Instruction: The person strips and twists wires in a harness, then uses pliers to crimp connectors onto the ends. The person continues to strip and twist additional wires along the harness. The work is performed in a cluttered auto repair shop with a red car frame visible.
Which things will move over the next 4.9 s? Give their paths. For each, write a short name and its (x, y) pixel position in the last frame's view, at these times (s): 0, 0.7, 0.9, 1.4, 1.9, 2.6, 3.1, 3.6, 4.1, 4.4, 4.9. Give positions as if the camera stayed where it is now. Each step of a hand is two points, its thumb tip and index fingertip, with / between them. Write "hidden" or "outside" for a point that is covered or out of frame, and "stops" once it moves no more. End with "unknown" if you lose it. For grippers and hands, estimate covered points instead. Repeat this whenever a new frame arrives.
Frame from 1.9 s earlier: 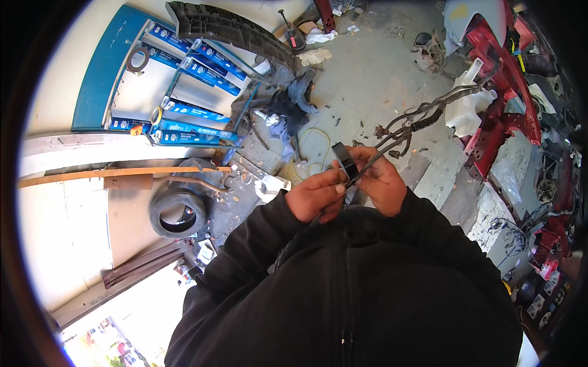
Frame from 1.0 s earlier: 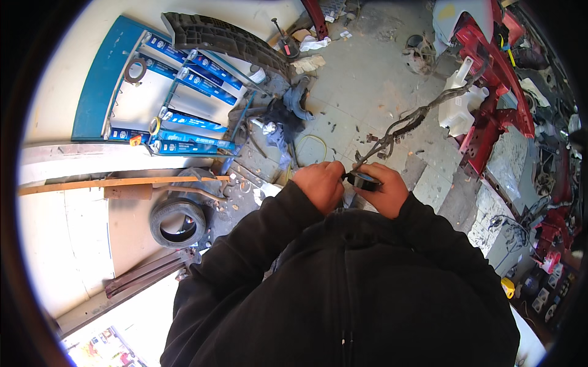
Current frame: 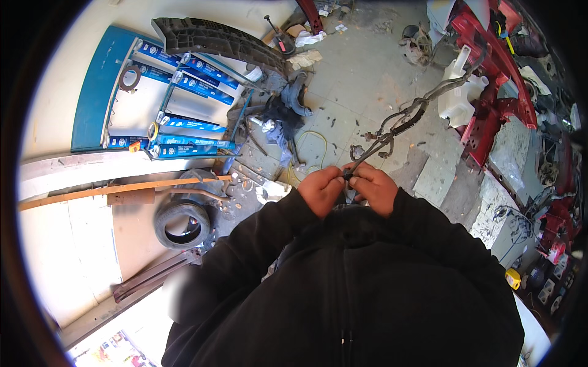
black electrical tape roll: (350, 188) (326, 158) (333, 159) (361, 174) (356, 184) (332, 161) (344, 167) (361, 179) (348, 182) (335, 156) (352, 172)
left hand: (342, 178)/(342, 183) (328, 180)/(339, 189) (330, 181)/(344, 178) (324, 184)/(341, 165) (335, 177)/(333, 173) (332, 175)/(336, 185) (333, 176)/(335, 175) (336, 173)/(330, 171) (339, 171)/(336, 182) (335, 175)/(335, 188) (333, 174)/(337, 164)
right hand: (352, 180)/(347, 183) (331, 172)/(334, 148) (338, 159)/(346, 153) (368, 149)/(347, 171) (351, 169)/(350, 181) (343, 171)/(335, 163) (354, 180)/(352, 166) (353, 181)/(360, 180) (351, 177)/(349, 176) (342, 174)/(336, 157) (375, 155)/(364, 159)

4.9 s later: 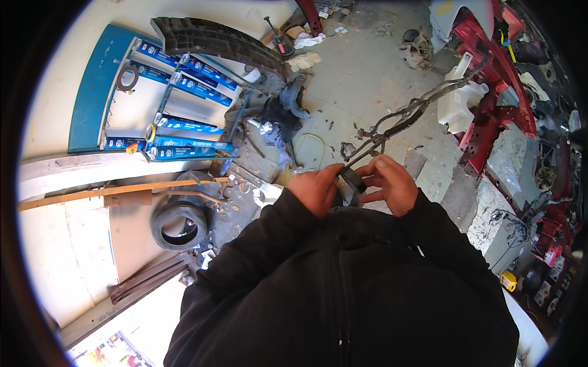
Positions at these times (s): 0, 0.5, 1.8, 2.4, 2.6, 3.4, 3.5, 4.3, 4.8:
black electrical tape roll: (353, 180) (354, 189) (360, 176) (356, 186) (346, 162) (363, 177) (364, 177) (355, 177) (347, 156)
long black taped wiring harness: (384, 137) (388, 139) (387, 137) (398, 142) (395, 138) (393, 134) (394, 134) (395, 136) (398, 130)
left hand: (333, 181)/(337, 171) (341, 178)/(337, 176) (341, 176)/(341, 169) (349, 179)/(347, 181) (343, 177)/(346, 187) (343, 178)/(351, 160) (342, 178)/(347, 167) (347, 168)/(349, 181) (350, 167)/(356, 173)
right hand: (375, 163)/(365, 167) (349, 177)/(349, 187) (364, 169)/(358, 180) (359, 180)/(353, 184) (353, 175)/(349, 163) (371, 160)/(364, 172) (365, 163)/(360, 178) (358, 173)/(352, 172) (361, 162)/(353, 146)

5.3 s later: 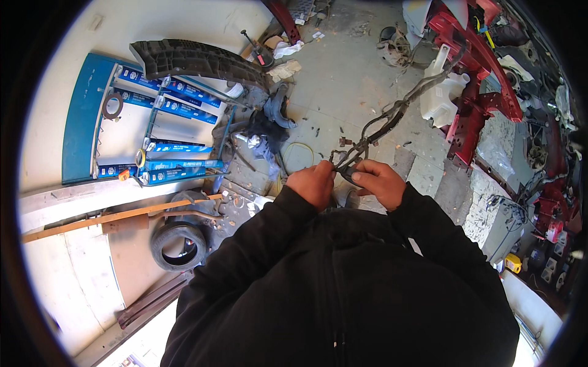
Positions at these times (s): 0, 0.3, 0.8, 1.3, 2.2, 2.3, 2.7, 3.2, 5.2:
black electrical tape roll: (353, 176) (351, 185) (337, 162) (345, 163) (356, 181) (353, 178) (348, 159) (354, 160) (352, 151)
long black taped wiring harness: (379, 132) (379, 134) (382, 129) (380, 125) (389, 133) (390, 130) (398, 127) (402, 127) (397, 123)
left hand: (333, 175)/(329, 170) (339, 176)/(333, 176) (336, 173)/(337, 184) (334, 171)/(336, 163) (346, 174)/(345, 179) (344, 173)/(345, 182) (350, 181)/(351, 187) (350, 181)/(357, 181) (349, 172)/(354, 173)
right hand: (353, 172)/(350, 178) (346, 176)/(348, 183) (345, 172)/(336, 158) (356, 162)/(352, 162) (354, 174)/(354, 183) (354, 175)/(351, 179) (358, 168)/(350, 159) (366, 174)/(357, 162) (367, 169)/(365, 163)

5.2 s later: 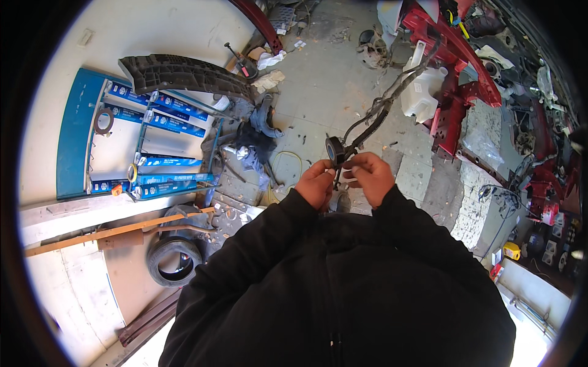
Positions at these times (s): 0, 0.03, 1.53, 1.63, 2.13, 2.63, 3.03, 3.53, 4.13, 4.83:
black electrical tape roll: (335, 150) (336, 153) (336, 150) (336, 148) (341, 150) (355, 154) (352, 170) (339, 153) (334, 142) (344, 142)
long black taped wiring harness: (377, 119) (377, 120) (384, 117) (384, 116) (385, 117) (385, 111) (380, 117) (380, 111) (380, 102) (391, 103)
left hand: (334, 171)/(338, 171) (334, 172)/(339, 170) (338, 167)/(340, 180) (339, 166)/(340, 179) (341, 173)/(346, 178) (337, 171)/(341, 169) (339, 165)/(341, 173) (340, 161)/(343, 176) (339, 159)/(343, 159) (344, 165)/(348, 158)
right hand: (352, 166)/(349, 161) (355, 165)/(353, 160) (345, 163)/(335, 158) (345, 165)/(337, 160) (350, 165)/(340, 156) (356, 168)/(358, 152) (357, 163)/(349, 174) (352, 158)/(342, 164) (347, 147)/(336, 138) (354, 130)/(354, 126)

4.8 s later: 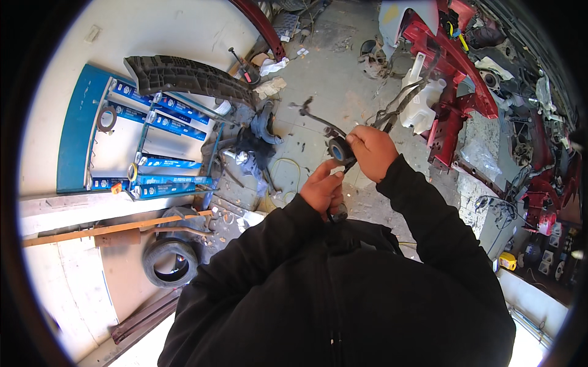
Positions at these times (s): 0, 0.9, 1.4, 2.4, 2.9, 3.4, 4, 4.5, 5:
black electrical tape roll: (341, 151) (348, 175) (347, 187) (351, 173) (359, 177) (369, 195) (405, 226) (410, 240) (404, 243)
long black taped wiring harness: (388, 115) (377, 123) (379, 127) (377, 119) (387, 127) (390, 130) (366, 107) (365, 104) (361, 114)
left hand: (340, 174)/(344, 167) (333, 172)/(328, 171) (338, 172)/(338, 179) (336, 171)/(341, 162) (351, 170)/(346, 177) (349, 174)/(342, 172) (319, 130)/(309, 131) (310, 135)/(310, 132) (315, 147)/(311, 143)
right hand: (351, 140)/(351, 136) (352, 173)/(350, 182) (348, 175)/(339, 181) (369, 162)/(361, 165) (355, 174)/(358, 184) (355, 199)/(359, 202) (410, 219)/(401, 220) (417, 232)/(407, 234) (410, 234)/(400, 238)

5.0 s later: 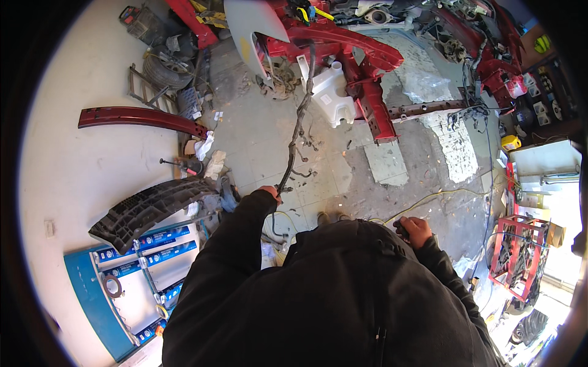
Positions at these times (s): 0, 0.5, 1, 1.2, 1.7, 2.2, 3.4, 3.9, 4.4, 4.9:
black electrical tape roll: (402, 228) (400, 233) (407, 231) (416, 217) (486, 192) (504, 194) (530, 107) (520, 114) (480, 117) (508, 90)
long black taped wiring harness: (293, 147) (314, 125) (314, 125) (314, 125) (314, 125) hidden hidden hidden hidden hidden
branched black wiring harness with connectors: (470, 112) (470, 112) (470, 112) (470, 112) (470, 112) (470, 112) (512, 88) (515, 81) (490, 81) (488, 91)
left hand: (279, 201)/(274, 199) (283, 216)/(276, 209) (294, 246)/(291, 242) (298, 234)/(294, 231) (371, 200)/(364, 197) (454, 121)/(451, 118) (526, 83)/(522, 89) (530, 55)/(530, 68) (530, 61)/(532, 73) (472, 93)/(475, 99)
right hand: (402, 218)/(397, 225) (400, 222)/(395, 229) (407, 221)/(402, 230) (415, 219)/(413, 222) (483, 195)/(480, 196) (501, 193)/(499, 195) (530, 110)/(529, 109) (521, 119)/(518, 118) (482, 122)/(478, 119) (509, 88)/(508, 92)

